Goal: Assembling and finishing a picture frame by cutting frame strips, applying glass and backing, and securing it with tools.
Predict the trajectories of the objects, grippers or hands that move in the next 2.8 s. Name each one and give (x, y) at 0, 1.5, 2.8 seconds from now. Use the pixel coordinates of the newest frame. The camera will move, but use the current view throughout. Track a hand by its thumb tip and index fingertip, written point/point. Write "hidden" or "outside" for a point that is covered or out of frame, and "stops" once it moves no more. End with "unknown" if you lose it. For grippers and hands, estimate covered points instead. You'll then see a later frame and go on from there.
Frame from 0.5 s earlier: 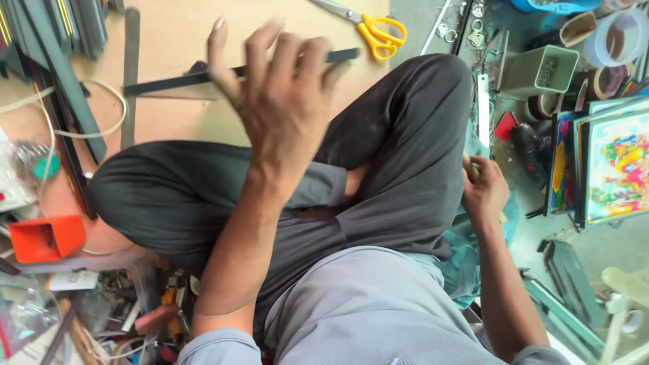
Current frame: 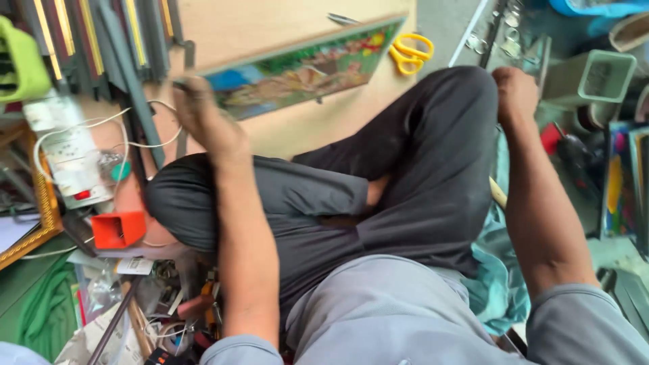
colorful picture panel: (299, 69) (293, 85) (294, 84)
long dark frame strip: (492, 35) outside hidden
left hand: (190, 77)/(194, 77) (210, 91)/(214, 68) (199, 81)/(210, 76)
right hand: (490, 78)/(492, 78) outside outside

